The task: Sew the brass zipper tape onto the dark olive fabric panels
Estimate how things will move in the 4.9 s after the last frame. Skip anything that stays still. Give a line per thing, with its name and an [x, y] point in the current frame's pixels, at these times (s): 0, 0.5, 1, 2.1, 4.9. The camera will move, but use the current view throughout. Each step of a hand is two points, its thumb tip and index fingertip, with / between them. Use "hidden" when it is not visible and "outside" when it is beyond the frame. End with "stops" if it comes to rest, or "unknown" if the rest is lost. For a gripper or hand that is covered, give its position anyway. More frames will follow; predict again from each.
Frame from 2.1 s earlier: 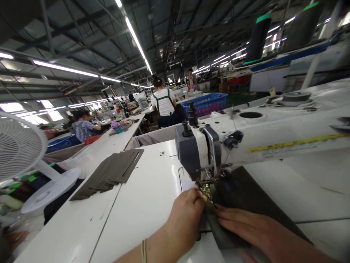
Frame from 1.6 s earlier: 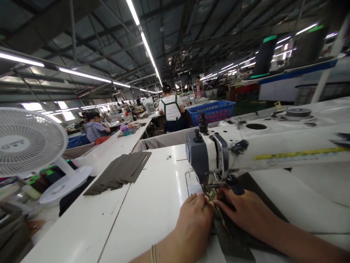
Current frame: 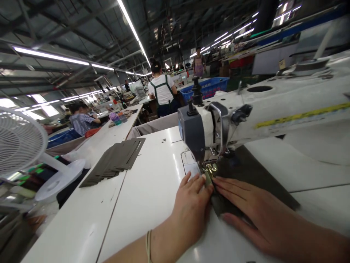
dark olive fabric panel with brass zipper: [243, 175] [243, 170] [240, 168] [233, 164] [251, 187]
left hand: [209, 197]/[215, 187] [211, 187]/[216, 183] [212, 194]/[213, 184] [209, 177]/[207, 181] [279, 224]/[282, 210]
right hand: [228, 207]/[214, 188] [236, 198]/[212, 184] [230, 193]/[212, 181] [224, 170]/[208, 175] unknown

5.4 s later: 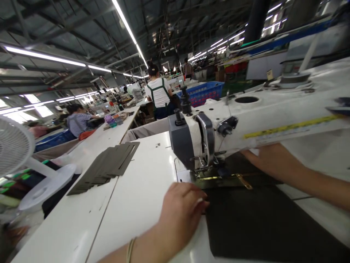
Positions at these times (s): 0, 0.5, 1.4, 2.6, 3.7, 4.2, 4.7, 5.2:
dark olive fabric panel with brass zipper: [252, 208] [253, 201] [246, 200] [248, 194] [247, 190] [246, 187] [267, 189] outside
left hand: [210, 201]/[212, 197] [198, 188]/[201, 187] [200, 188]/[202, 189] [197, 184]/[199, 186] [198, 186]/[200, 187] [189, 181]/[193, 176] [201, 211]/[203, 196] [240, 235]/[226, 233]
right hand: [235, 157]/[238, 162] [219, 187]/[212, 183] [212, 185]/[202, 182] [210, 181]/[201, 181] [212, 181]/[201, 183] [208, 183]/[207, 170] [224, 204]/[229, 170] outside/[288, 254]

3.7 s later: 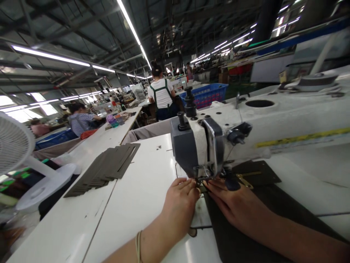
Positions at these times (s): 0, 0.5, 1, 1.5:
dark olive fabric panel with brass zipper: [257, 205] [256, 201] [280, 204] outside
left hand: [201, 195]/[204, 196] [191, 190]/[196, 184] [204, 226]/[206, 208] [251, 262]/[233, 255]
right hand: [217, 192]/[204, 193] [212, 194]/[211, 178] [230, 219]/[235, 179] outside

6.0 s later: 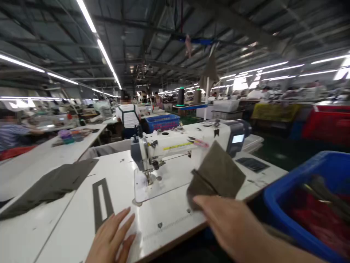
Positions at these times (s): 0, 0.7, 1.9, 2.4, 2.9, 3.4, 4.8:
dark olive fabric panel with brass zipper: [216, 175] [180, 217] [167, 219] [178, 210] [178, 209] [172, 209] [170, 207]
slotted olive zipper facing strip: [102, 203] [102, 203] [102, 203] [102, 203] [102, 203] [102, 203] [124, 234]
left hand: [129, 241]/[135, 218] [173, 215]/[172, 212] [141, 218]/[143, 209] [165, 246]/[151, 193] unknown
right hand: [210, 215]/[197, 207] [196, 211]/[193, 215] [159, 248]/[156, 231] [174, 176]/[176, 178] [172, 181]/[170, 172] [162, 206]/[156, 191] [157, 201]/[152, 192]

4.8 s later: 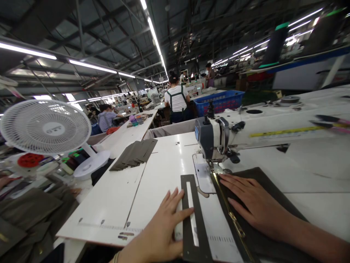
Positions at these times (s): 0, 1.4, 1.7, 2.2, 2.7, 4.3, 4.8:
dark olive fabric panel with brass zipper: [254, 212] [262, 196] [262, 197] [265, 201] [258, 200] [253, 189] [250, 186]
slotted olive zipper facing strip: [193, 216] [213, 204] [211, 203] [219, 206] [226, 208] [229, 200] [224, 194]
left hand: [188, 239]/[194, 208] [219, 194]/[224, 186] [217, 193]/[222, 189] [221, 192]/[223, 187] [221, 191]/[221, 189] [218, 180]/[219, 180] [213, 179]/[216, 178]
right hand: [231, 197]/[219, 182] [225, 197]/[218, 178] [220, 199]/[217, 178] [231, 204]/[224, 186] [241, 202]/[223, 181] [237, 188]/[221, 174] [241, 192]/[225, 184]

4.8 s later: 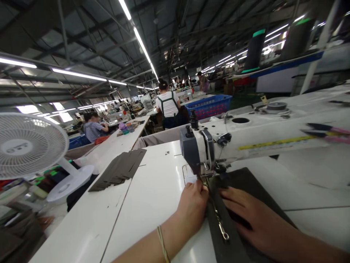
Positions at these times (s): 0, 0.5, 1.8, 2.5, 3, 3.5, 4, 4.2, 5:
dark olive fabric panel with brass zipper: [246, 208] [256, 220] [242, 193] [241, 186] [234, 189] [237, 190] [239, 190] [237, 185] [236, 181]
slotted olive zipper facing strip: [219, 216] [219, 215] [214, 194] [213, 194] [214, 196] [218, 196] [216, 196] [213, 195] [210, 188]
left hand: [205, 198]/[208, 196] [206, 212]/[213, 205] [207, 198]/[210, 195] [204, 193]/[211, 196] [207, 209]/[213, 197] [208, 206]/[215, 197] [204, 211]/[213, 195] [208, 209]/[215, 206] [207, 195]/[209, 193]
right hand: [237, 217]/[217, 207] outside/[219, 252] [236, 220]/[216, 219] [212, 196]/[206, 194] [217, 185]/[217, 189] [219, 181]/[218, 187] [220, 189]/[216, 191] [229, 218]/[217, 219] [225, 197]/[215, 204]

